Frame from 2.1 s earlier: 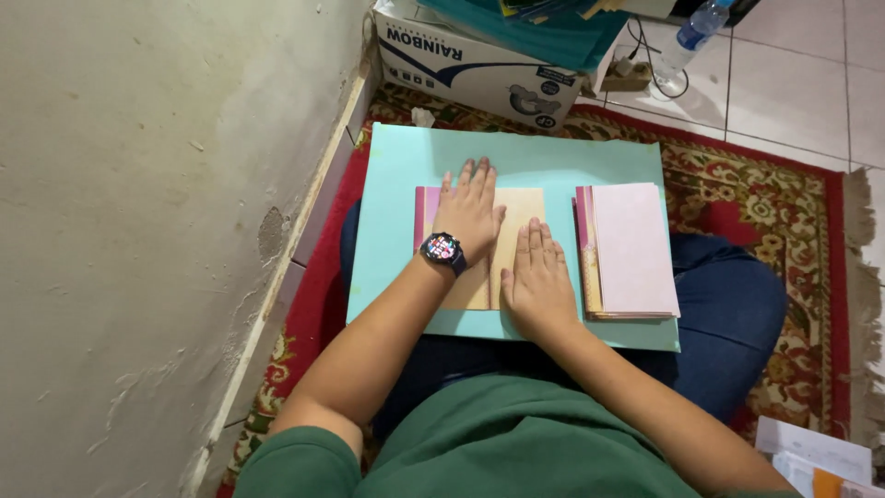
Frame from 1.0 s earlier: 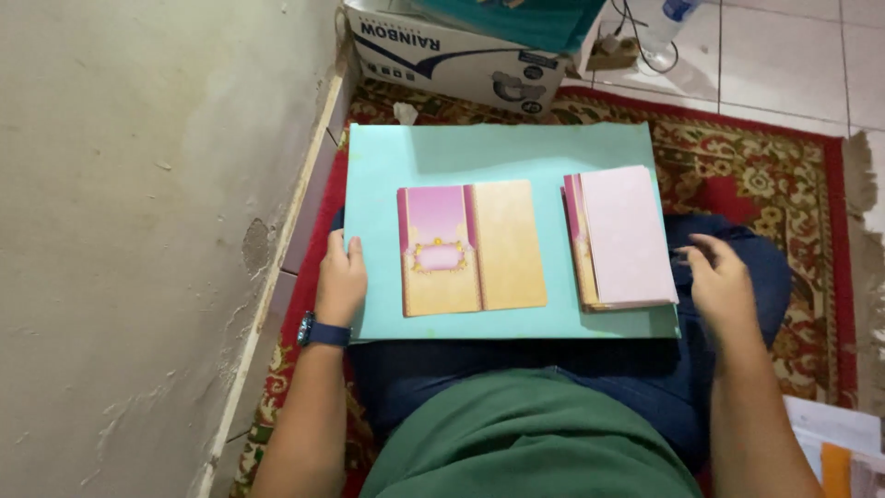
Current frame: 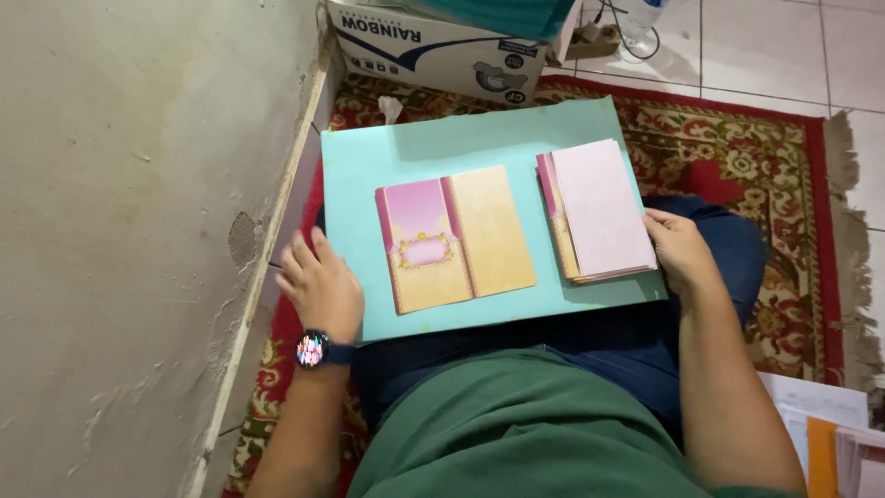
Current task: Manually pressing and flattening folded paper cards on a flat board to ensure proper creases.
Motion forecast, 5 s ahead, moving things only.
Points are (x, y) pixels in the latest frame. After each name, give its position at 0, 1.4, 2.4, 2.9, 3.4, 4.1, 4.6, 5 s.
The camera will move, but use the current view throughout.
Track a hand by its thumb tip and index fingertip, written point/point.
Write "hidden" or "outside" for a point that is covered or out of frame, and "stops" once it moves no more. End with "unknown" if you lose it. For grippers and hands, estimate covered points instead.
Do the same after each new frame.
pink and gold folded card: (599, 210) (510, 205) (458, 239) stops
left hand: (340, 264)/(315, 232) (384, 260)/(386, 235) (431, 270)/(401, 227) (436, 275)/(403, 228) (443, 282)/(403, 229) (445, 289)/(403, 234) (465, 225)/(460, 186) (459, 270)/(449, 229)
right hand: (641, 218)/(634, 209) (575, 245)/(600, 190) (516, 259)/(531, 210) (515, 260)/(530, 211) (494, 278)/(491, 239) (483, 237)/(467, 201) (494, 250)/(481, 205) (491, 247)/(479, 199)

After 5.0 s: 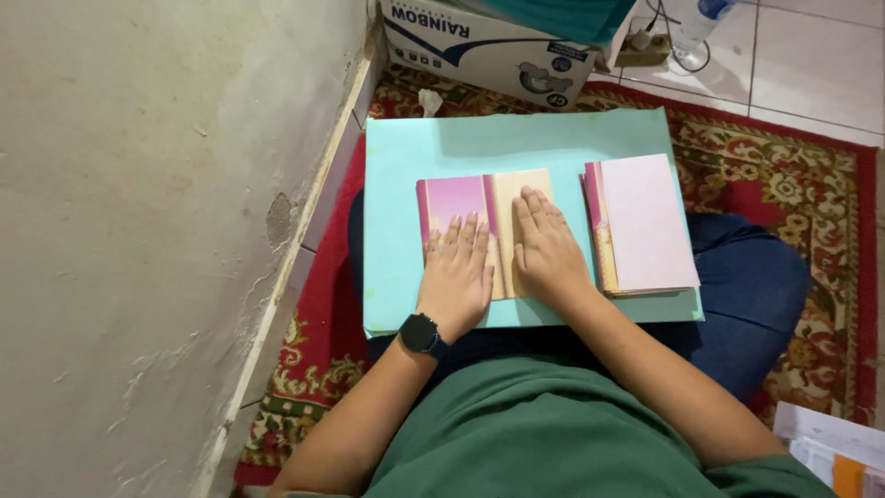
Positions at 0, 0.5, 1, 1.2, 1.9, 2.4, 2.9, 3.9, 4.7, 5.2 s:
left hand: (490, 266)/(485, 224) (490, 269)/(485, 226) (491, 268)/(486, 226) (499, 249)/(494, 209) (502, 254)/(492, 211) (492, 243)/(490, 203) (494, 239)/(498, 197) (505, 250)/(503, 207) stops
right hand: (523, 247)/(517, 198) (499, 229)/(484, 183) (516, 234)/(510, 190) (527, 253)/(525, 206) (529, 249)/(526, 203) (504, 236)/(496, 192) (511, 240)/(509, 197) (513, 253)/(510, 208) (596, 228)/(626, 195) (619, 243)/(653, 201)

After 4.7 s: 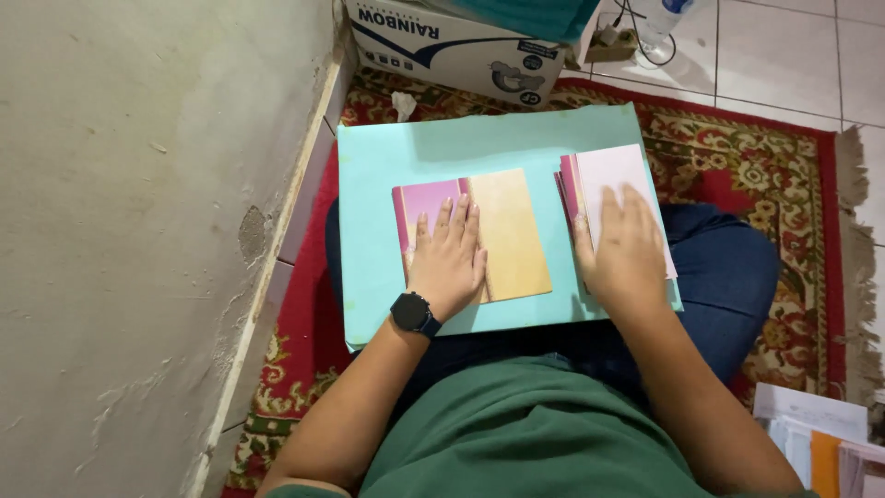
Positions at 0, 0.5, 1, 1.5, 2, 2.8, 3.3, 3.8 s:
pink and gold folded card: (618, 216) (625, 214) (599, 174) (481, 227) (478, 228) (476, 232) stops
left hand: (482, 251)/(476, 207) (485, 248)/(479, 204) (424, 246)/(427, 212) (423, 229)/(408, 186) (444, 249)/(417, 205) (453, 260)/(418, 206) stops
right hand: (578, 225)/(606, 189) (602, 239)/(633, 194) (654, 207)/(679, 140) (555, 240)/(558, 197) (548, 241)/(551, 195) (535, 248)/(544, 204) (538, 250)/(546, 207) (484, 251)/(470, 225)

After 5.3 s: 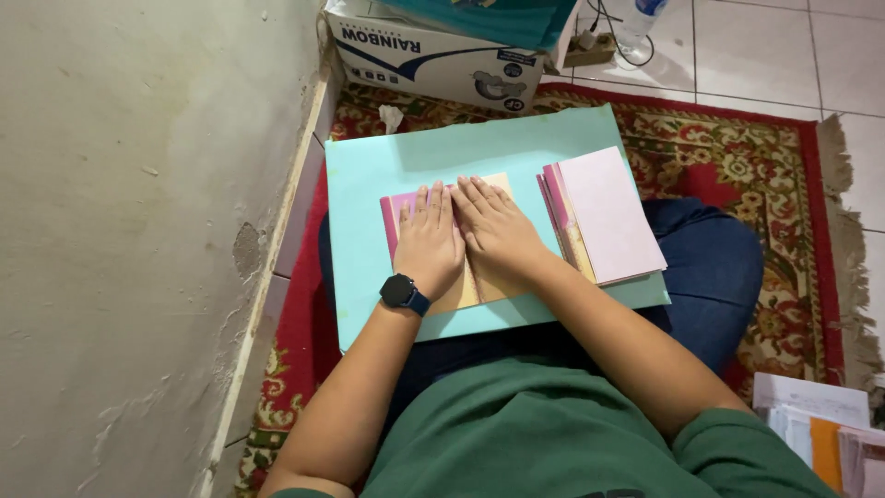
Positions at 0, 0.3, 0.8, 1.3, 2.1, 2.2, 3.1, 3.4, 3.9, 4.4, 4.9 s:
left hand: (455, 232)/(447, 190) (454, 233)/(447, 191) (458, 229)/(450, 187) (470, 237)/(460, 202) (473, 227)/(458, 189) (477, 241)/(463, 202) (470, 230)/(458, 195) (476, 225)/(463, 189) (476, 284)/(479, 247) (548, 407)/(536, 396) (543, 334)/(523, 329)
right hand: (468, 237)/(451, 192) (470, 257)/(457, 213) (489, 251)/(483, 208) (488, 252)/(482, 209) (490, 249)/(487, 206) (490, 239)/(488, 197) (490, 231)/(492, 189) (492, 232)/(495, 190) (557, 229)/(547, 193) (583, 237)/(615, 194) (663, 212)/(666, 215)

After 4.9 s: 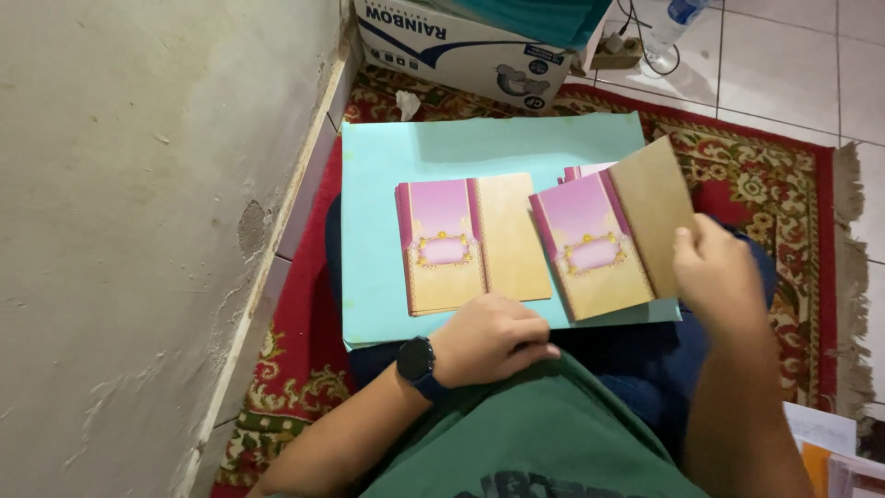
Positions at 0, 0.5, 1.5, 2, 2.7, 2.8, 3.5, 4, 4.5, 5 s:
pink and gold folded card: (618, 235) (558, 204) (479, 238) (480, 240) (478, 239) (478, 240) (475, 226) stops
left hand: (553, 351)/(532, 343) (415, 238)/(421, 218) (461, 261)/(427, 210) (469, 259)/(433, 211) (483, 215)/(473, 176) (483, 211)/(474, 174) (384, 229)/(373, 179) (358, 398)/(349, 363) (344, 429)/(348, 396) (340, 380)/(351, 357)
right hand: (685, 237)/(686, 240) (622, 226)/(627, 201) (531, 259)/(555, 207) (488, 265)/(486, 226) (497, 258)/(493, 211) (497, 262)/(495, 216) (596, 277)/(615, 225) (706, 422)/(718, 402) (700, 430)/(711, 410) (709, 449)/(717, 429)

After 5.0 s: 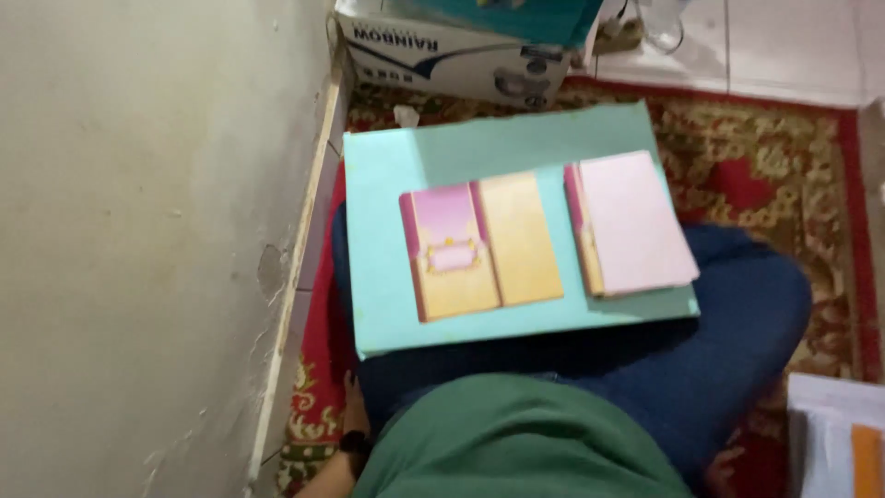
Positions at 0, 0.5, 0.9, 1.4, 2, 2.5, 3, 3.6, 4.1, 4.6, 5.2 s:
mint green board: (513, 225) (513, 225) (530, 234) (541, 229) (538, 222) (530, 224) stops
pink and gold folded card: (481, 245) (481, 245) (481, 245) (481, 245) (506, 241) (504, 239) (501, 241) (501, 240) (498, 247) stops
left hand: (363, 401)/(372, 376) (402, 354)/(410, 337) (518, 364)/(503, 361) (407, 234)/(374, 205) (469, 257)/(454, 216) (476, 261)/(460, 218) (474, 261)/(458, 219) (473, 261)/(460, 221) (473, 269)/(464, 227) (477, 269)/(466, 229) (504, 232)/(495, 192)
right hand: (752, 456)/(759, 433) (857, 306)/(853, 302) (704, 247)/(684, 243) (708, 254)/(688, 259) (699, 242)/(690, 240) (690, 244)/(683, 240) (692, 241)/(680, 246) (574, 270)/(577, 247) (513, 271)/(511, 238) (514, 266)/(508, 219) (516, 277)/(510, 223)

